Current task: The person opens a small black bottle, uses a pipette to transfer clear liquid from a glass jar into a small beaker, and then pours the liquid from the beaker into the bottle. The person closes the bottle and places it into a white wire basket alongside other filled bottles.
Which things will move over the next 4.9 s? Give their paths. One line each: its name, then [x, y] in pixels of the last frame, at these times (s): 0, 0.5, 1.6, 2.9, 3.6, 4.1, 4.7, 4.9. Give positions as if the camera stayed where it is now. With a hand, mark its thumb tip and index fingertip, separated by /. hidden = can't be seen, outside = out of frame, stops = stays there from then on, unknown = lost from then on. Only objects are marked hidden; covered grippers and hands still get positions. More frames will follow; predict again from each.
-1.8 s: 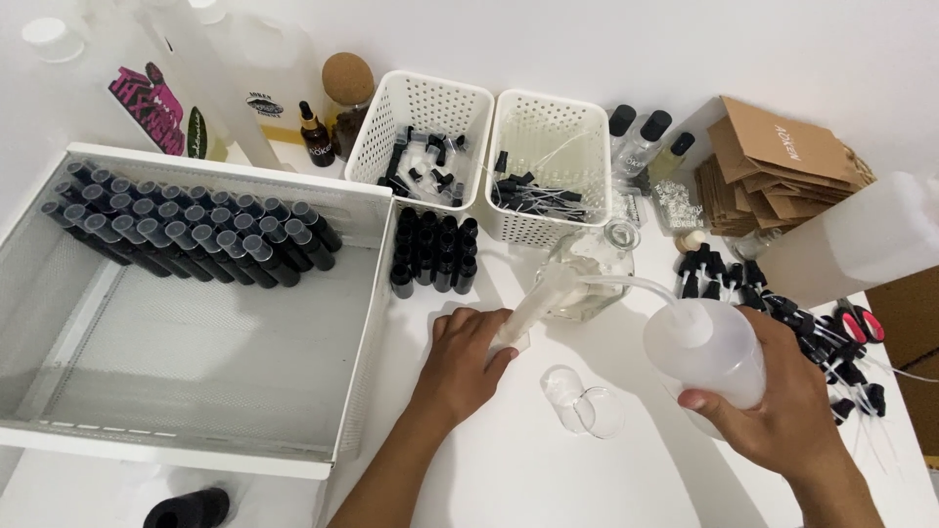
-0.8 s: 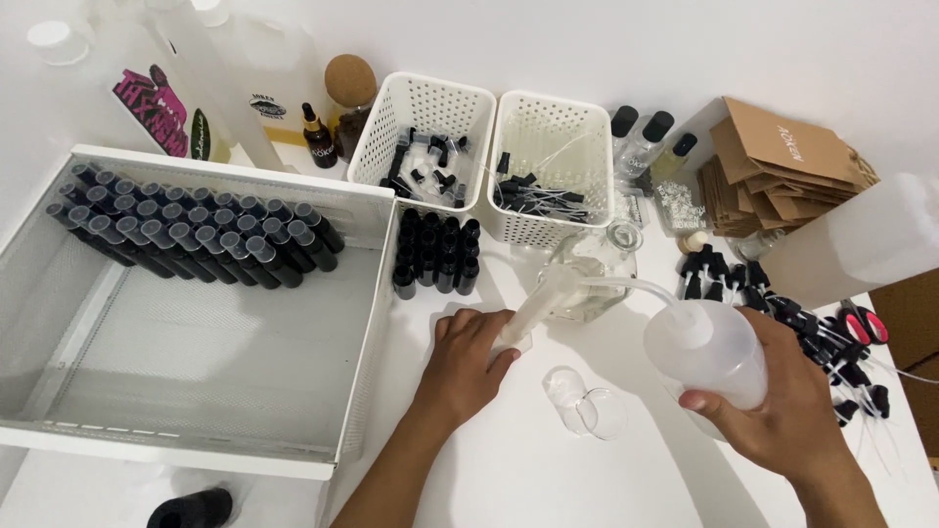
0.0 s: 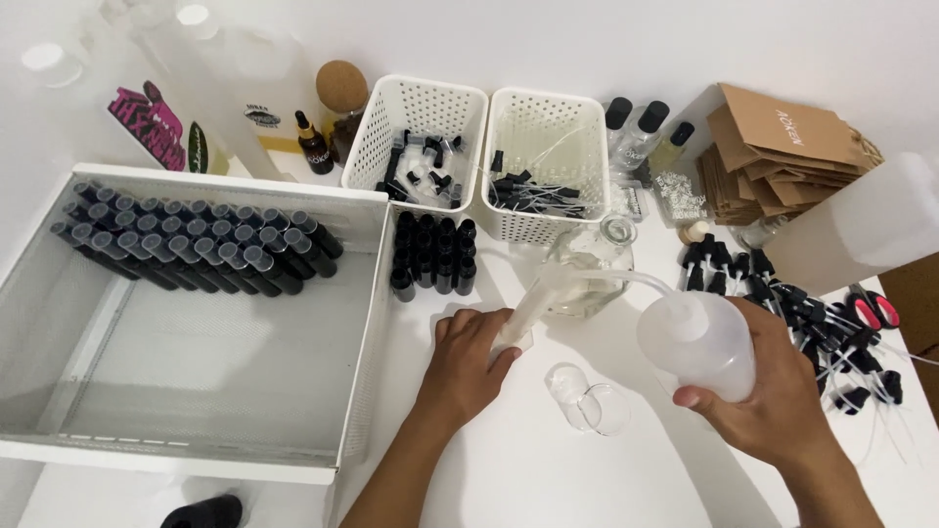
translucent squeeze wash bottle: [697, 349] [703, 288] [667, 272] stops
plastic graduated cylinder: [531, 307] [532, 302] [532, 302] [659, 382] [651, 384] stops
small glass beaker: [585, 399] [585, 399] [583, 401] [549, 371] [563, 381] stops
left hand: [514, 354]/[511, 318] [521, 351]/[506, 299] [600, 470]/[578, 375] [561, 388]/[547, 339] [566, 401]/[560, 350] [563, 397]/[556, 347] stops
right hand: [683, 397]/[731, 306] [685, 310]/[745, 257] [578, 436]/[591, 375] [671, 398]/[641, 378] [661, 402]/[658, 373] stops

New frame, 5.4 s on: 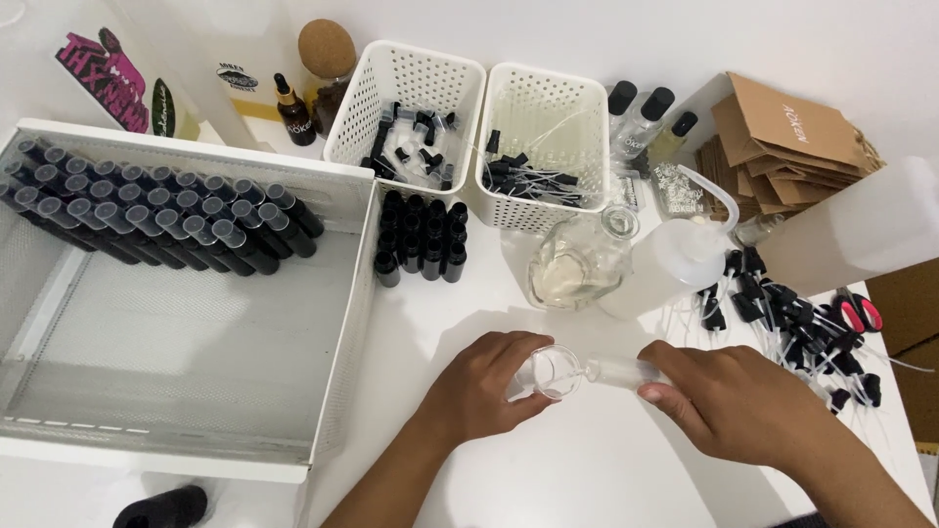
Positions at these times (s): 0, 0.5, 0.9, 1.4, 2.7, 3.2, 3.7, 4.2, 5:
plastic graduated cylinder: [640, 374] [646, 369] [649, 365] [653, 363] [658, 363] [614, 375] [614, 374] [576, 299] [530, 278]
small glass beaker: [544, 373] [545, 373] [545, 371] [546, 372] [546, 374] [540, 375] [539, 367] [501, 348] [522, 362]
left hand: [551, 392]/[546, 340] [552, 392]/[545, 342] [556, 400]/[543, 345] [557, 404]/[543, 345] [557, 406]/[542, 348] [552, 401]/[544, 346] [550, 389]/[539, 337] [517, 364]/[494, 316] [551, 389]/[514, 330]
right hand: [650, 393]/[654, 370] [657, 388]/[662, 367] [658, 384]/[662, 365] [664, 382]/[667, 363] [669, 382]/[679, 366] [611, 400]/[642, 374] [628, 402]/[631, 365] [569, 312]/[582, 280] [584, 352]/[609, 317]

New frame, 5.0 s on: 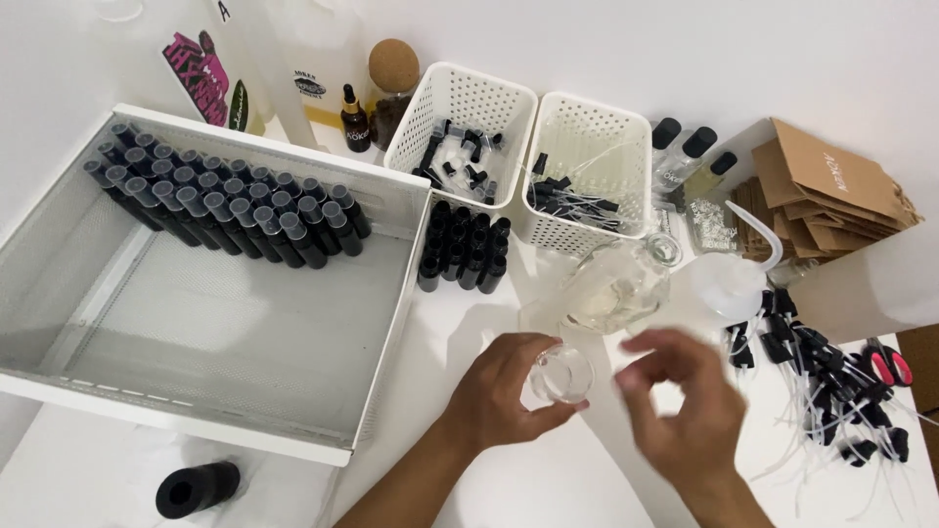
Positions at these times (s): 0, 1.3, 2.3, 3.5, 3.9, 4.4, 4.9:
small glass beaker: [558, 375] [618, 429] [641, 422] [651, 385] [645, 381] stops
small black bottle: [428, 274] [428, 274] [566, 382] [588, 392] stops
left hand: [584, 404]/[553, 343] [454, 300]/[432, 268] [577, 394]/[573, 363] [586, 408]/[599, 380] [590, 411]/[603, 380] stops
right hand: [621, 371]/[650, 339] [603, 460]/[619, 408] [621, 446]/[634, 399] [650, 406]/[660, 357] [652, 397]/[649, 355] [649, 395]/[645, 355] [657, 395]/[640, 353]

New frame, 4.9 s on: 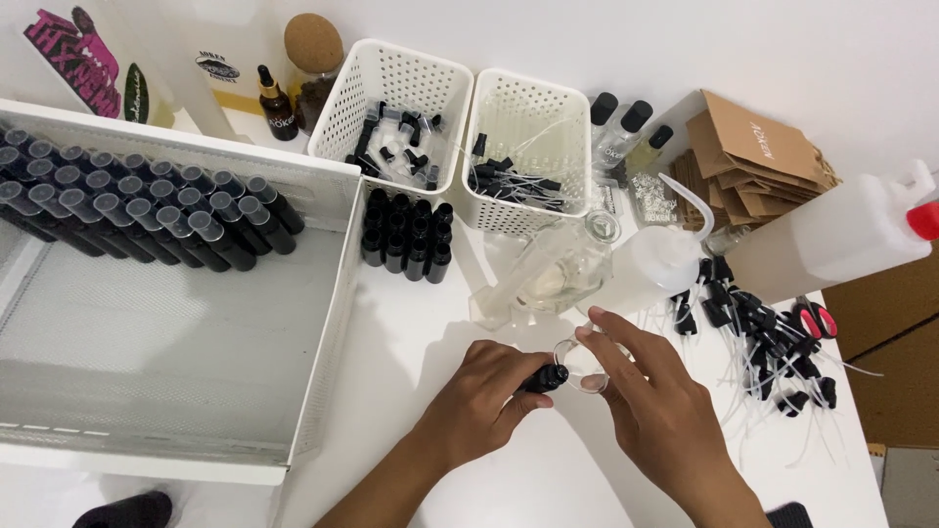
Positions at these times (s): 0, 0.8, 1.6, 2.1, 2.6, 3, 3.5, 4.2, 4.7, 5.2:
small glass beaker: [588, 361] [587, 360] [587, 360] [585, 358] [587, 357] [586, 357] [586, 357] [587, 354] [591, 347] [610, 350]
right hand: [604, 371]/[584, 332] [608, 370]/[580, 334] [607, 368]/[578, 335] [603, 365]/[575, 336] [607, 365]/[571, 339] [614, 367]/[571, 341] [625, 369]/[570, 340] [645, 380]/[564, 344] [618, 368]/[558, 353] [611, 377]/[575, 360]

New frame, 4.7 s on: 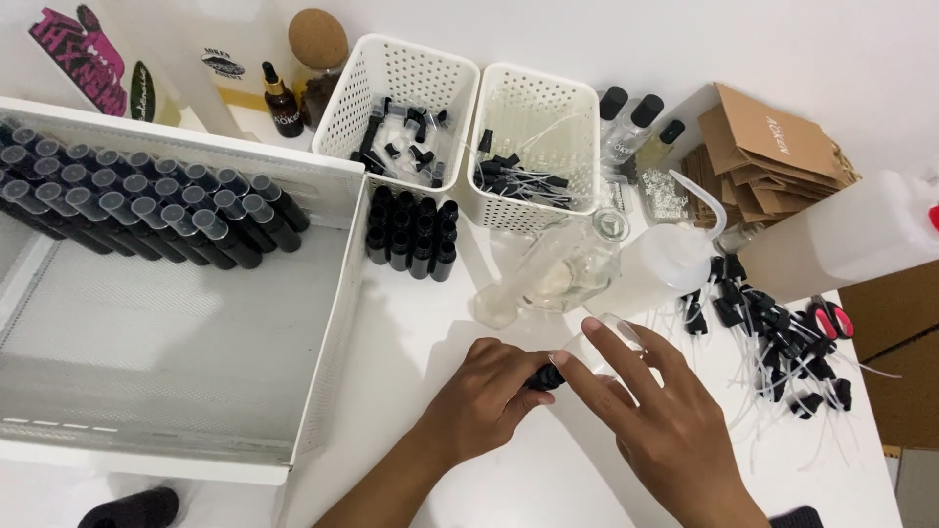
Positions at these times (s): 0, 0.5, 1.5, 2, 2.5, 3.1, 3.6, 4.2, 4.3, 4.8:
small glass beaker: [597, 352] [617, 357] [595, 381] stops
black spray pump with dip tube: hidden hidden hidden hidden [766, 300] [731, 397] [715, 395] [582, 376] [582, 374] [568, 386]
right hand: [625, 370]/[564, 355] [618, 380]/[581, 363] [582, 407]/[610, 364] [747, 328]/[756, 307] [758, 307]/[765, 279] [727, 414]/[749, 390] [712, 409]/[732, 389] [583, 388]/[571, 361] [578, 387]/[569, 359] [564, 365]/[596, 408]

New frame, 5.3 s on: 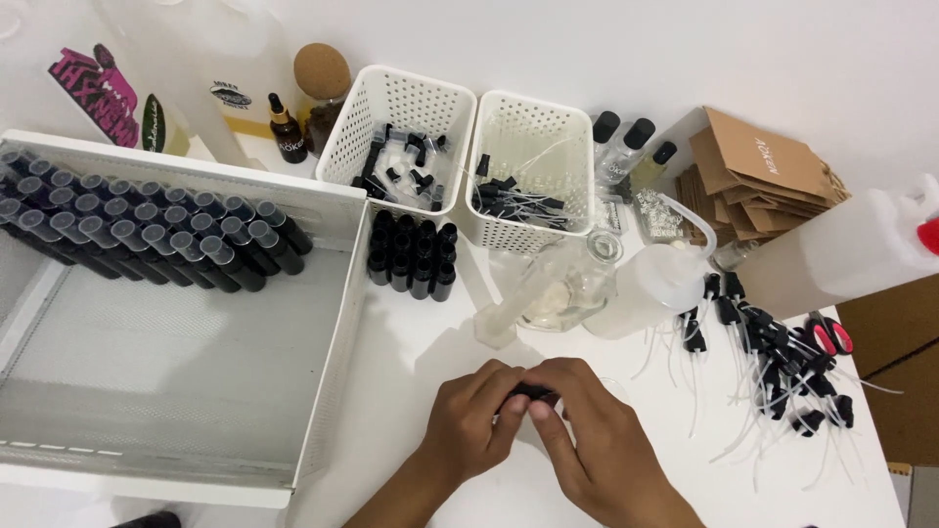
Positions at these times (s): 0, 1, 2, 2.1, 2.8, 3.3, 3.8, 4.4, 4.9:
small black bottle: [519, 395] [515, 407] [492, 386] [494, 390] [562, 417] [594, 397] [619, 398] [560, 458] hidden
black spray pump with dip tube: [543, 393] [549, 394] [520, 374] [525, 382] [557, 387] [581, 383] [608, 356] [553, 441] hidden
small clear plastic cap: hidden hidden hidden hidden hidden hidden [439, 158] [572, 447] hidden
left hand: [517, 395]/[529, 381] [531, 415]/[523, 392] [506, 377]/[492, 362] [494, 378]/[475, 358] [452, 176]/[445, 177] [403, 170]/[402, 159] [441, 166]/[458, 165] [582, 492]/[590, 419] outside/[678, 500]
right hand: [539, 406]/[523, 375] [522, 404]/[569, 417] [512, 375]/[502, 358] [512, 388]/[505, 362] [591, 389]/[517, 409] [617, 397]/[555, 408] [636, 374]/[569, 369] [585, 439]/[515, 465] [577, 464]/[600, 483]

